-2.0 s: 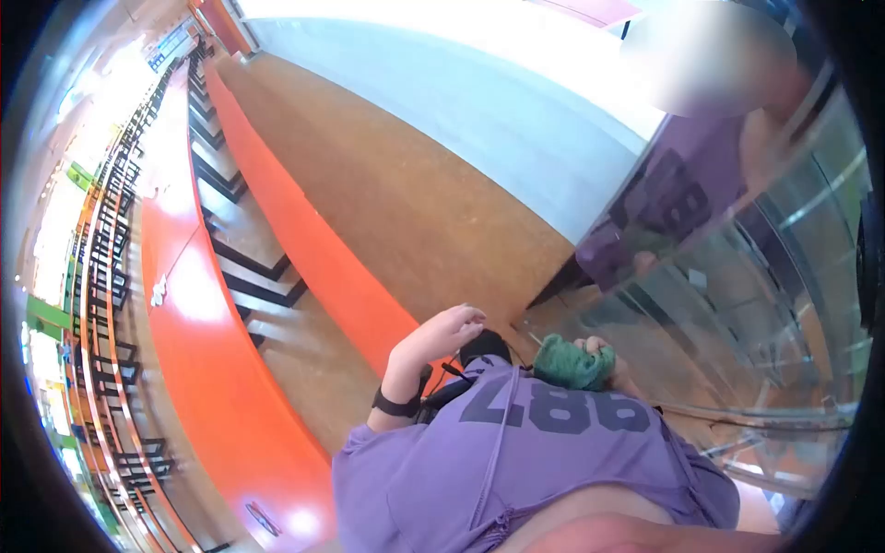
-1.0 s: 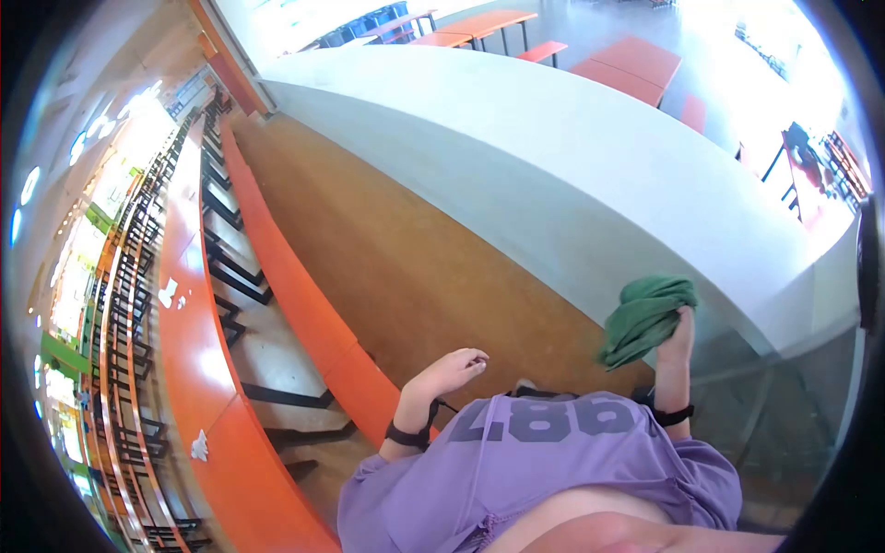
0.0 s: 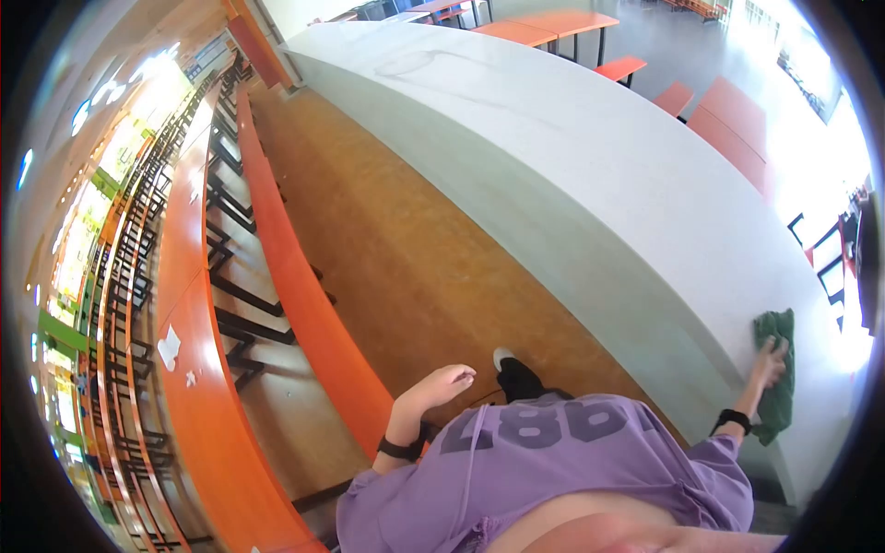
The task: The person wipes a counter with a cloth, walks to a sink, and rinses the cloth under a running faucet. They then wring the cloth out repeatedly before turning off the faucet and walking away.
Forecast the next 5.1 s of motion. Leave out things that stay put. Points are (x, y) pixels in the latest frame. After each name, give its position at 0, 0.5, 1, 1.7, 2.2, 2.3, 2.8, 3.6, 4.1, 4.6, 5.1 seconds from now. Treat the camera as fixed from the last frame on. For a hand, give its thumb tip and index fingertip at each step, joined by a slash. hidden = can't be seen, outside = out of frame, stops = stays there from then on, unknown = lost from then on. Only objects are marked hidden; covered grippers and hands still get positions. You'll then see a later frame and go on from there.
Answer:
green cloth: (776, 373) (756, 325) (621, 173) (607, 113) (498, 33) (463, 19) (437, 16) (602, 128) (614, 160) (675, 198) (620, 86)
left hand: (469, 379)/(471, 374) (409, 230)/(413, 232) (339, 147)/(344, 148) (376, 52)/(380, 53) (399, 31)/(396, 34) (394, 26)/(393, 28) (392, 24)/(389, 29) (407, 23)/(403, 31) (431, 23)/(430, 32) (479, 36)/(481, 39) (494, 43)/(492, 49)
right hand: (770, 338)/(785, 340) (738, 275)/(754, 292) (595, 158)/(621, 168) (584, 103)/(608, 118) (476, 44)/(486, 49) (439, 33)/(446, 35) (406, 31)/(416, 30) (656, 109)/(671, 110) (681, 158)/(690, 151) (745, 145)/(760, 150) (616, 75)/(627, 71)

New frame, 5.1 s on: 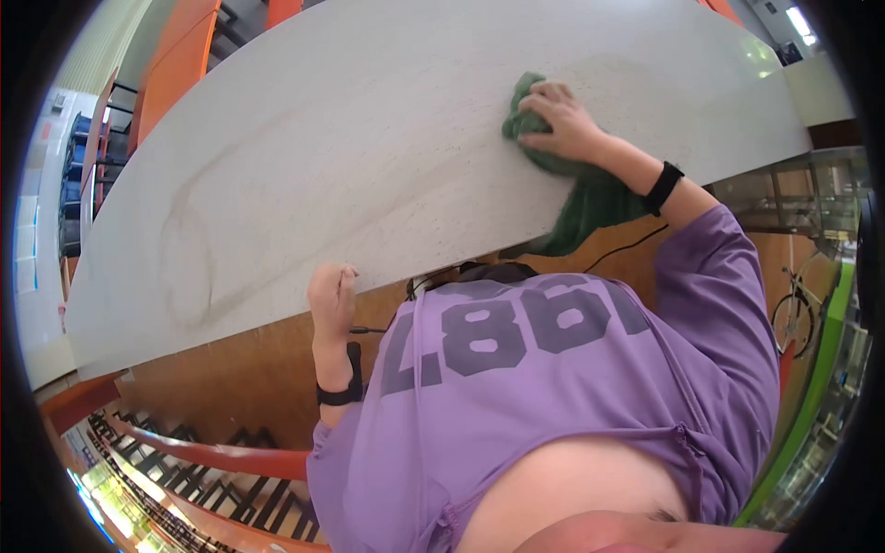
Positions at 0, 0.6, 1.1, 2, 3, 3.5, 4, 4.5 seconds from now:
green cloth: (574, 177) (534, 170) (551, 161) (548, 171) (511, 164) (499, 186) (477, 211) (470, 215)
left hand: (347, 270)/(352, 275) (347, 269)/(348, 278) (335, 273)/(341, 281) (332, 273)/(340, 282) stops
right hand: (526, 138)/(523, 109) (466, 138)/(460, 107) (491, 107)/(495, 79) (487, 109)/(489, 79) (490, 105)/(517, 92) (435, 171)/(451, 136) (412, 187)/(414, 161) (400, 198)/(400, 172)

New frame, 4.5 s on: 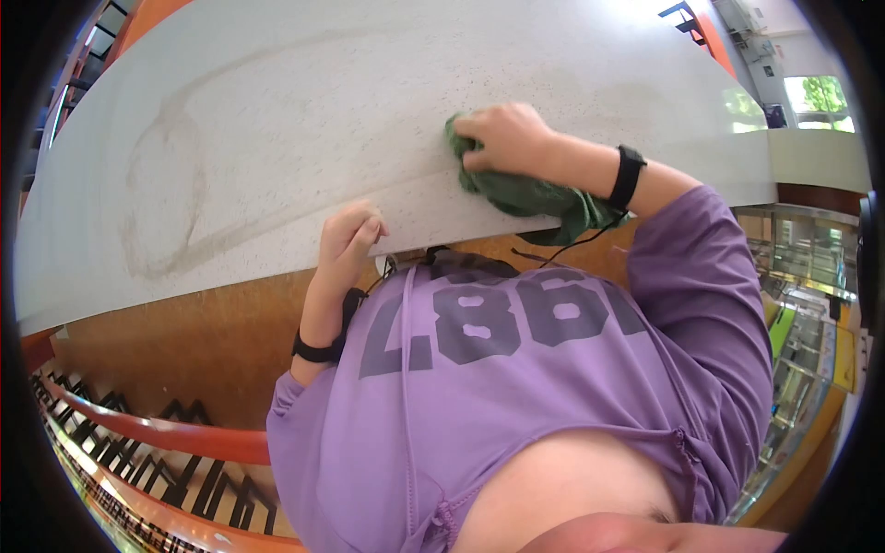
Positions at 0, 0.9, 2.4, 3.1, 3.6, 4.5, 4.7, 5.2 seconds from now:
green cloth: (532, 191) (524, 194) (508, 215) (523, 160) (556, 172) (510, 159) (509, 159) (501, 150)
right hand: (469, 157)/(470, 130) (477, 176)/(479, 164) (486, 183)/(501, 169) (509, 44)/(520, 44) (578, 97)/(587, 84) (497, 170)/(495, 140) (476, 163)/(485, 136) (492, 162)/(495, 136)

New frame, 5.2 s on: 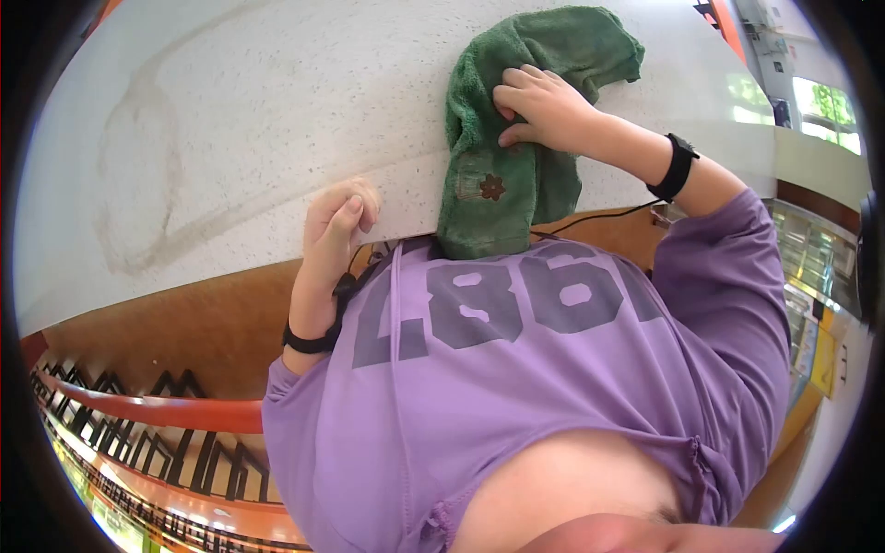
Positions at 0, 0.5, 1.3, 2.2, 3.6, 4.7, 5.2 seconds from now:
green cloth: (514, 127) (490, 122) (598, 113) (478, 111) (471, 104) (293, 137) (274, 150)
left hand: (358, 200)/(367, 223) (364, 189)/(373, 215) (357, 192)/(362, 221) (357, 198)/(367, 220) (322, 279)/(338, 293) (122, 295)/(135, 302) (112, 258)/(124, 267)
right hand: (505, 141)/(510, 113) (467, 142)/(472, 111) (620, 137)/(619, 115) (507, 134)/(511, 105) (429, 158)/(410, 123) (229, 221)/(215, 174) (207, 208)/(203, 160)

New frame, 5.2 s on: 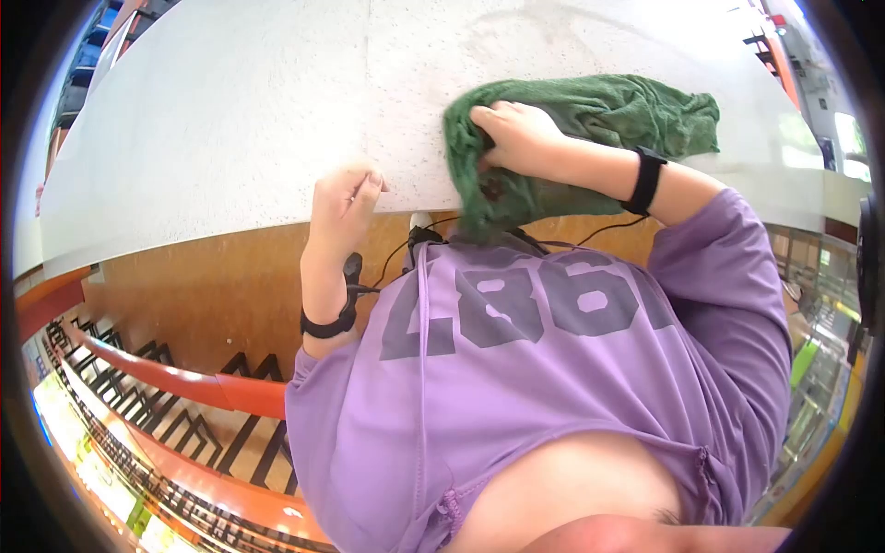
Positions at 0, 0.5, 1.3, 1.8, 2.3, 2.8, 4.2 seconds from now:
green cloth: (570, 138) (589, 128) (609, 120) (597, 130) (592, 127) (590, 139) (613, 120)
left hand: (374, 173)/(379, 189) (401, 181)/(395, 184) (425, 197)/(418, 192) (420, 198)/(413, 193) (406, 196)/(408, 194) (411, 200)/(413, 197) (406, 191)/(415, 185)
right hand: (483, 165)/(484, 125) (588, 161)/(587, 129) (503, 128)/(540, 98) (498, 178)/(506, 174) (500, 174)/(522, 178) (519, 145)/(535, 153) (560, 125)/(600, 79)

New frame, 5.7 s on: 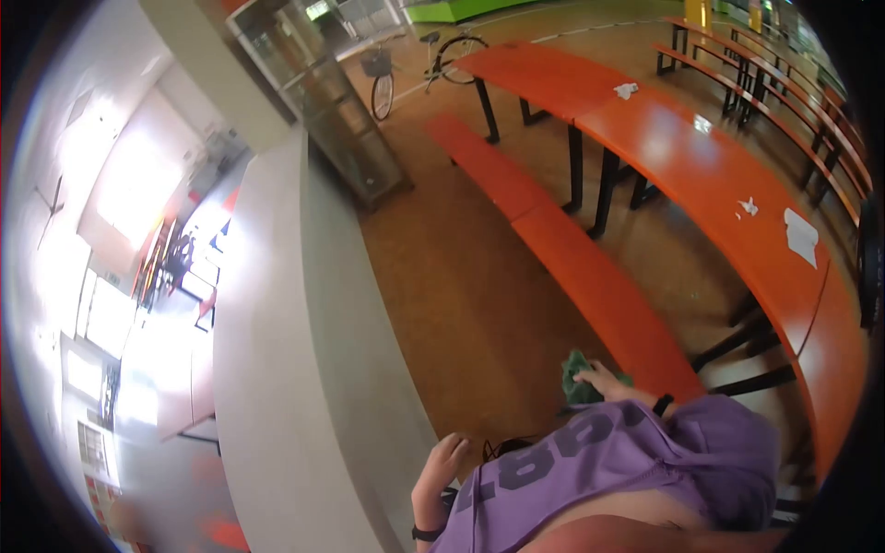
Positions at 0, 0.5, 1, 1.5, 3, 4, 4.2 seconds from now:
green cloth: (581, 380) (477, 229) (442, 117) (401, 82) (374, 60) (430, 34) (453, 31)
left hand: (464, 441)/(467, 441) (382, 233)/(388, 239) (394, 126)/(398, 131) (358, 93)/(361, 92) (371, 58)/(371, 57) (409, 31)/(411, 32) (431, 27)/(433, 28)
right hand: (575, 376)/(579, 366) (476, 224)/(486, 217) (445, 109)/(446, 110) (408, 72)/(411, 71) (378, 56)/(370, 60) (433, 29)/(438, 30) (454, 27)/(461, 28)

